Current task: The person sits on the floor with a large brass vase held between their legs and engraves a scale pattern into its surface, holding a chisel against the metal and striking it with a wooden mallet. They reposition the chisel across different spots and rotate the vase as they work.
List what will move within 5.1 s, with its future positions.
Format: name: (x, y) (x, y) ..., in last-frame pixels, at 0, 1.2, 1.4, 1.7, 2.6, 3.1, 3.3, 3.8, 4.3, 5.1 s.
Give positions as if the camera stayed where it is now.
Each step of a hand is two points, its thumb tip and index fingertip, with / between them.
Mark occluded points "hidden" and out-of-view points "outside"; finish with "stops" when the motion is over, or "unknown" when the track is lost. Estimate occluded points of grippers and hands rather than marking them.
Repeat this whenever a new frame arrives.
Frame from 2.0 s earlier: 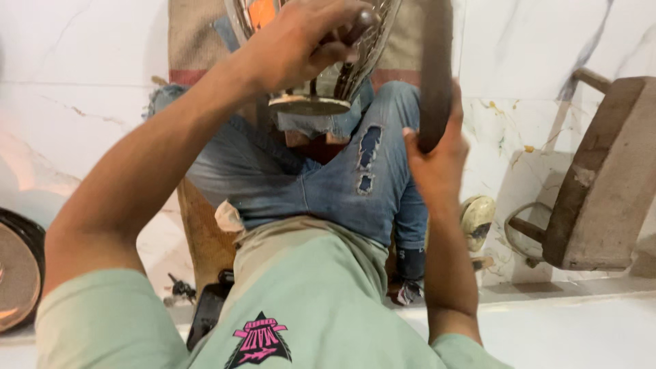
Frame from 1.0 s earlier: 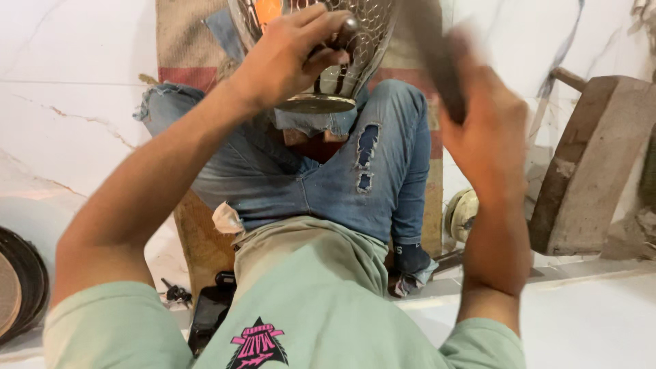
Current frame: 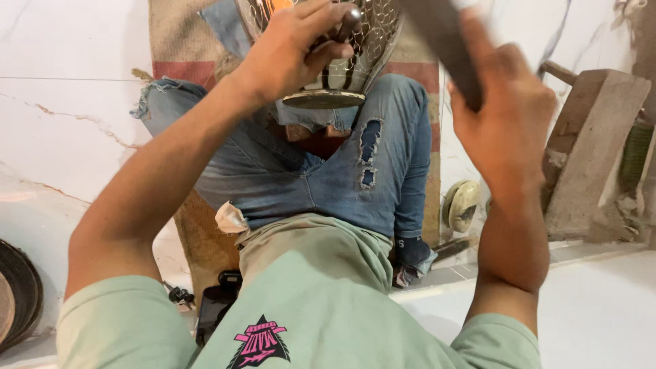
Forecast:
large engraved brass vase: (364, 15) (364, 15) (364, 15) (364, 15) (364, 15) (364, 15) (364, 15) (364, 15) outside outside
small metal chisel: (346, 26) (375, 71) (374, 65) (350, 34) (133, 88) (137, 126) (136, 117) (125, 93) hidden hidden
dark wooden mallet stick: (446, 41) (458, 148) (459, 141) (413, 50) (409, 28) (421, 149) (429, 136) (429, 136) hidden hidden
left hand: (348, 54)/(351, 17) (356, 86)/(386, 64) (362, 82)/(390, 56) (349, 61)/(359, 22) (155, 63)/(131, 54) (139, 97)/(134, 95) (140, 92)/(138, 92) (133, 68)/(128, 64) outside outside
right hand: (457, 93)/(479, 39) (410, 135)/(466, 124) (412, 127)/(462, 104) (436, 99)/(474, 46) (418, 80)/(444, 27) (415, 137)/(431, 120) (486, 234)/(453, 198) (525, 174)/(466, 152) outside outside

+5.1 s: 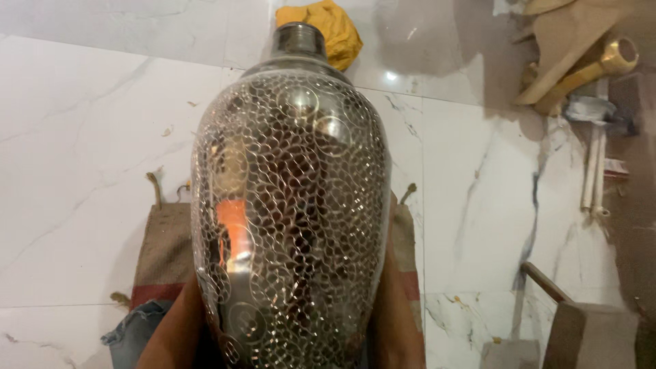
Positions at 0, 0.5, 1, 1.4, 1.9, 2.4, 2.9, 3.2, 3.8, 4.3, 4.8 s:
large engraved brass vase: (292, 205) (296, 235) stops
small metal chisel: hidden (126, 308) outside (164, 332) (345, 291) (337, 294) (296, 304) (284, 321) (289, 321) (295, 315) (318, 305)
dark wooden mallet stick: hidden (393, 352) (393, 351) (428, 353) (417, 278) (440, 245) (395, 236) (407, 296) (413, 277) (414, 290) (377, 231)
left hand: (242, 187)/(247, 183) (146, 300)/(129, 283) (142, 363)/(148, 344) (188, 331)/(170, 316) (345, 313)/(351, 277) (331, 314)/(346, 288) (310, 317)/(307, 296) (302, 320)/(293, 305) (305, 318)/(291, 305) (311, 312)/(303, 302) (327, 318)/(328, 299)
right hand: (368, 173)/(362, 164) (417, 303)/(411, 293) outside/(408, 354) outside (402, 340)/(439, 311) (417, 324)/(439, 288) (429, 334)/(491, 312) (427, 350)/(404, 334) (429, 316)/(409, 298) (420, 337)/(401, 339) (426, 321)/(429, 298)

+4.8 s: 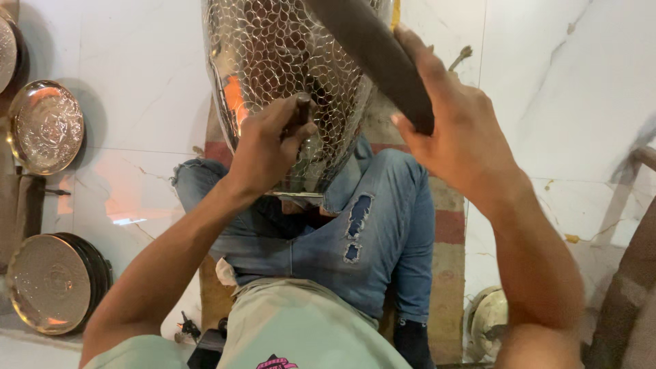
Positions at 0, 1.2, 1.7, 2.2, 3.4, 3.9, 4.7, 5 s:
small metal chisel: (301, 111) (343, 122) (316, 115) (275, 133) (357, 155) (333, 128) (343, 132) (351, 136)
dark wooden mallet stick: (379, 56) (396, 149) (413, 103) (391, 158) (399, 195) (393, 143) (401, 137) (416, 148)
left hand: (313, 129)/(310, 105) (331, 142)/(353, 110) (321, 134)/(324, 106) (300, 135)/(288, 118) (342, 167)/(356, 160) (329, 144)/(338, 123) (338, 150)/(353, 119) (340, 155)/(356, 129)
right hand: (409, 125)/(383, 59) (389, 193)/(417, 151) (412, 160)/(420, 102) (388, 153)/(337, 97) (372, 220)/(407, 200) (411, 185)/(431, 135) (407, 187)/(412, 151) (409, 188)/(444, 157)

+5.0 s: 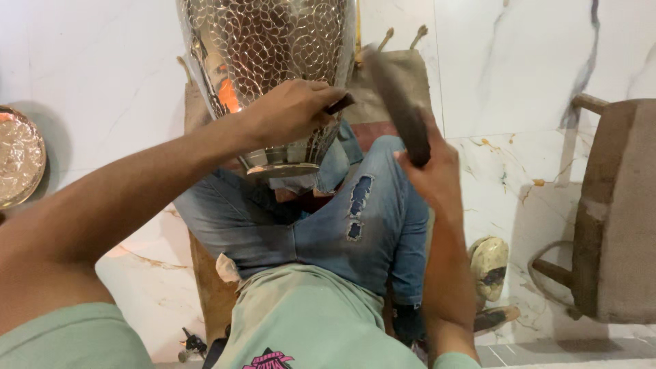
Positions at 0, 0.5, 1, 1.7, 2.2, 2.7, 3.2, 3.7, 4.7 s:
small metal chisel: (340, 104) (349, 149) (349, 138) (300, 107) (347, 121) (350, 146) (339, 168) (336, 128) (266, 151)
dark wooden mallet stick: (400, 111) (381, 186) (373, 166) (396, 136) (376, 153) (395, 198) (363, 219) (381, 156) (357, 134)
left hand: (333, 123)/(345, 97) (333, 155)/(346, 150) (332, 149)/(355, 141) (302, 116)/(306, 91) (337, 139)/(356, 117) (335, 155)/(347, 151) (318, 168)/(329, 168) (325, 143)/(340, 125) (279, 140)/(273, 133)
right hand: (399, 149)/(426, 115) (346, 204)/(378, 185) (354, 191)/(395, 169) (410, 153)/(400, 102) (371, 179)/(407, 140) (348, 203)/(376, 190) (326, 215)/(367, 206) (371, 186)/(404, 158) (336, 135)/(269, 98)

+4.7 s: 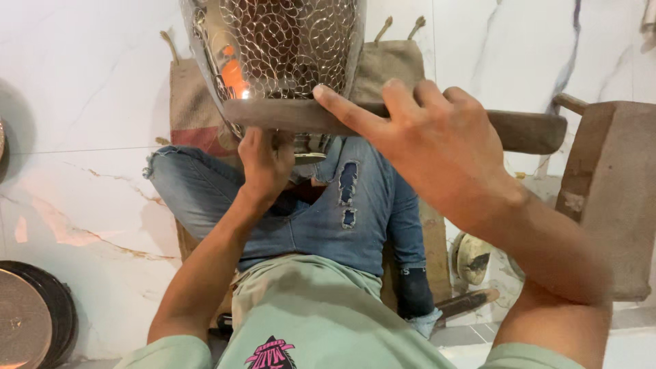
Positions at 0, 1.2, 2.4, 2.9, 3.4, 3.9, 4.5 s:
small metal chisel: (275, 137) (266, 144) (340, 118) (326, 105) (273, 112) (254, 115) (262, 117)
dark wooden mallet stick: (395, 123) (268, 112) (376, 150) (419, 109) (368, 96) (349, 83) (380, 91)
left hand: (288, 127)/(284, 118) (275, 122)/(259, 110) (327, 133)/(351, 112) (320, 121)/(335, 95) (290, 117)/(275, 101) (279, 112)/(261, 104) (283, 107)/(267, 92)
right hand: (366, 123)/(311, 82) (342, 119)/(261, 82) (366, 180)/(398, 143) (390, 154)/(428, 109) (365, 104)/(292, 59) (387, 106)/(322, 63) (354, 95)/(272, 40)

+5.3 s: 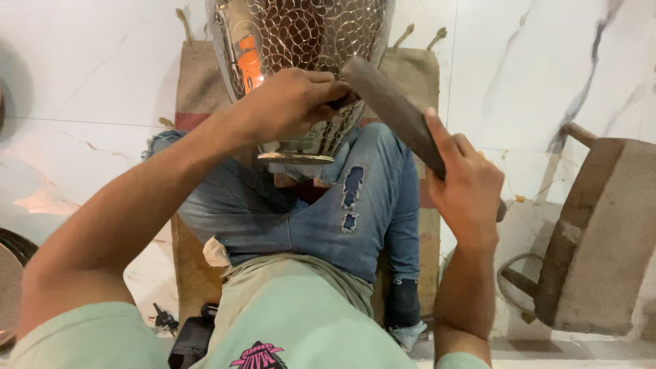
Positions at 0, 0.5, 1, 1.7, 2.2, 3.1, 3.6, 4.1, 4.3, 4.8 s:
small metal chisel: (343, 99) (366, 116) (375, 116) (305, 102) (288, 92) (355, 91) (379, 105) (377, 116) (370, 97) (319, 86)
dark wooden mallet stick: (415, 131) (384, 168) (434, 154) (449, 104) (429, 80) (484, 73) (418, 170) (450, 171) (470, 114) (437, 99)
left hand: (336, 117)/(354, 90) (349, 131)/(375, 113) (360, 135)/(384, 110) (323, 111)/(311, 95) (315, 98)/(296, 80) (351, 114)/(362, 85) (359, 129)/(375, 113) (361, 131)/(379, 117) (358, 116)/(379, 91) (332, 104)/(322, 80)
right hand: (422, 155)/(466, 110) (376, 184)/(415, 148) (410, 175)/(451, 159) (411, 109)/(363, 49) (450, 103)/(402, 38) (440, 140)/(460, 84) (379, 192)/(421, 164) (404, 176)/(440, 160) (417, 156)/(456, 115) (442, 119)/(421, 60)

